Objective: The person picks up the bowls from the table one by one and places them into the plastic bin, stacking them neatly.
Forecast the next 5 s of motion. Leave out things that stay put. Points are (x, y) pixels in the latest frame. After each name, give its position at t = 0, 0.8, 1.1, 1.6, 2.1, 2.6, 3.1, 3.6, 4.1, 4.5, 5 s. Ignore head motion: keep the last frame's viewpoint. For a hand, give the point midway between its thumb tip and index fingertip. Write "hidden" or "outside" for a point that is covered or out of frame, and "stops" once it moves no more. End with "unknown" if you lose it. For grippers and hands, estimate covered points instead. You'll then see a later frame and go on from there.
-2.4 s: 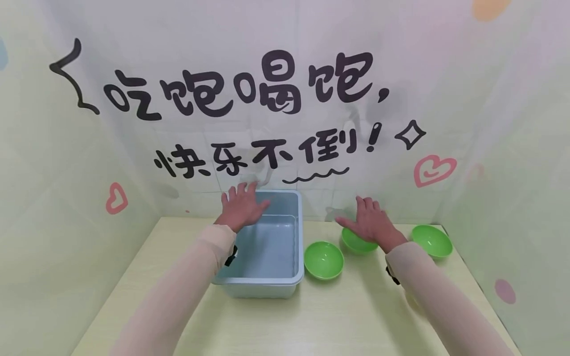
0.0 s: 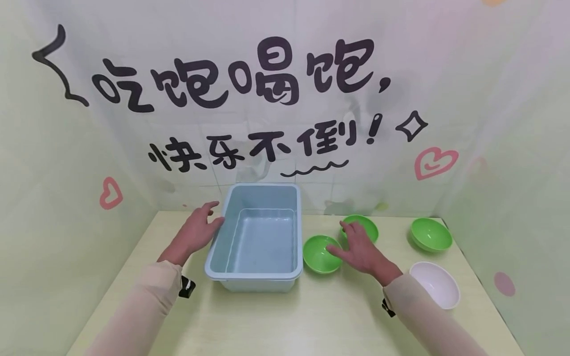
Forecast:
light blue plastic bin: (258, 236) (258, 236) (258, 236) (258, 236) (258, 236) (258, 236) (259, 237) (259, 236) (263, 237) (266, 236) (271, 237)
small green bowl: (322, 254) (322, 254) (322, 254) (322, 254) (322, 254) (322, 254) (322, 255) (327, 249) (334, 239) (340, 231) (342, 214)
left hand: (212, 209) (218, 212) (218, 212) (218, 212) (217, 211) (217, 212) (218, 214) (217, 213) (221, 213) (224, 213) (229, 213)
right hand: (327, 234) (321, 247) (320, 251) (319, 253) (318, 253) (317, 253) (318, 254) (323, 248) (330, 238) (332, 233) (338, 214)

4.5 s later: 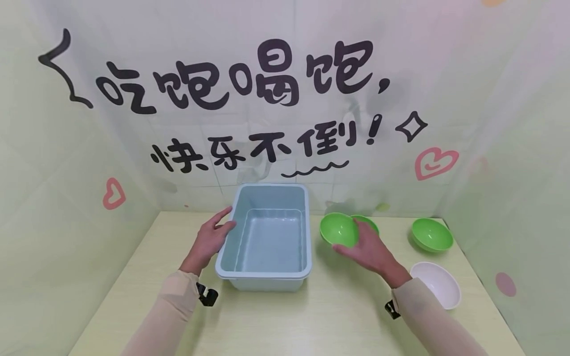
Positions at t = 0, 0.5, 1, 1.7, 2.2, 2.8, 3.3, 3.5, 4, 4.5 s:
light blue plastic bin: (267, 236) (272, 237) (278, 238) (284, 237) stops
small green bowl: (340, 231) (342, 214) (337, 200) (328, 188) (315, 183) (299, 177) (288, 176) (285, 176) (278, 175) (272, 180)
left hand: (225, 213) (230, 213) (236, 214) (242, 213) stops
right hand: (332, 233) (338, 214) (334, 200) (323, 189) (311, 181) (292, 178) (282, 177) (279, 178) (271, 178) (265, 183)

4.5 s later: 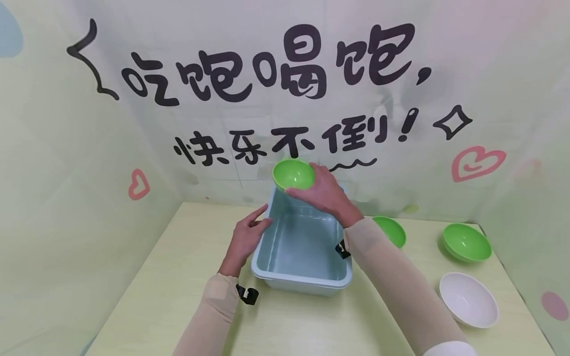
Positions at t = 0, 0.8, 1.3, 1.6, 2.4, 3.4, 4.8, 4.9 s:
small green bowl: (294, 177) (289, 188) (290, 192) (291, 198) (293, 201) (293, 216) (298, 226) (298, 226)
right hand: (286, 179) (278, 190) (282, 196) (281, 202) (285, 205) (289, 223) (297, 238) (298, 239)

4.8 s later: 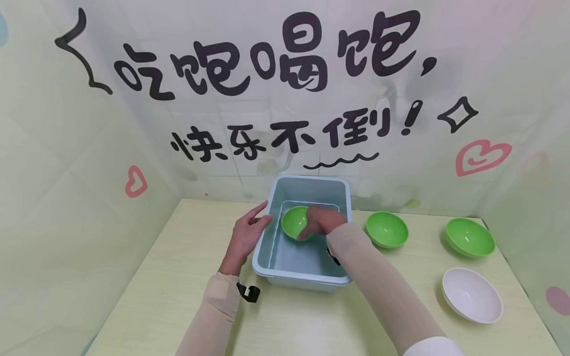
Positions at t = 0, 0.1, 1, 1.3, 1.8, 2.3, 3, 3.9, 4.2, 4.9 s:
right hand: (298, 235) (299, 235) (303, 217) (303, 213) (294, 191) (294, 176) (327, 172) (361, 194) (364, 204) (373, 220)

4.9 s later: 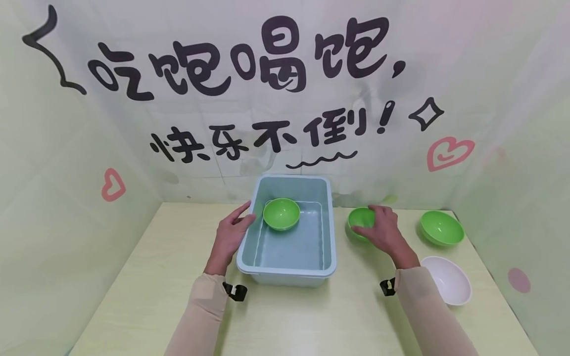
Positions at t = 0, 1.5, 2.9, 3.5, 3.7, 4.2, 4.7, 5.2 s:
small green bowl: (366, 223) (366, 223) (368, 223) (369, 211) (368, 207) (368, 198) (367, 189) (361, 183)
right hand: (354, 216) (362, 224) (365, 223) (365, 211) (364, 207) (365, 198) (364, 189) (357, 181)

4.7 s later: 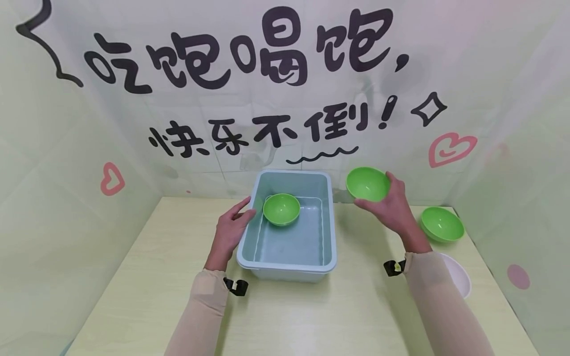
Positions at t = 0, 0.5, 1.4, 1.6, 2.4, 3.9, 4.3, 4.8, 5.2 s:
small green bowl: (368, 185) (362, 178) (345, 172) (339, 171) (317, 169) (292, 163) (290, 166) (288, 170) (288, 175)
right hand: (365, 185) (358, 177) (342, 171) (336, 170) (314, 168) (290, 161) (287, 165) (285, 169) (284, 174)

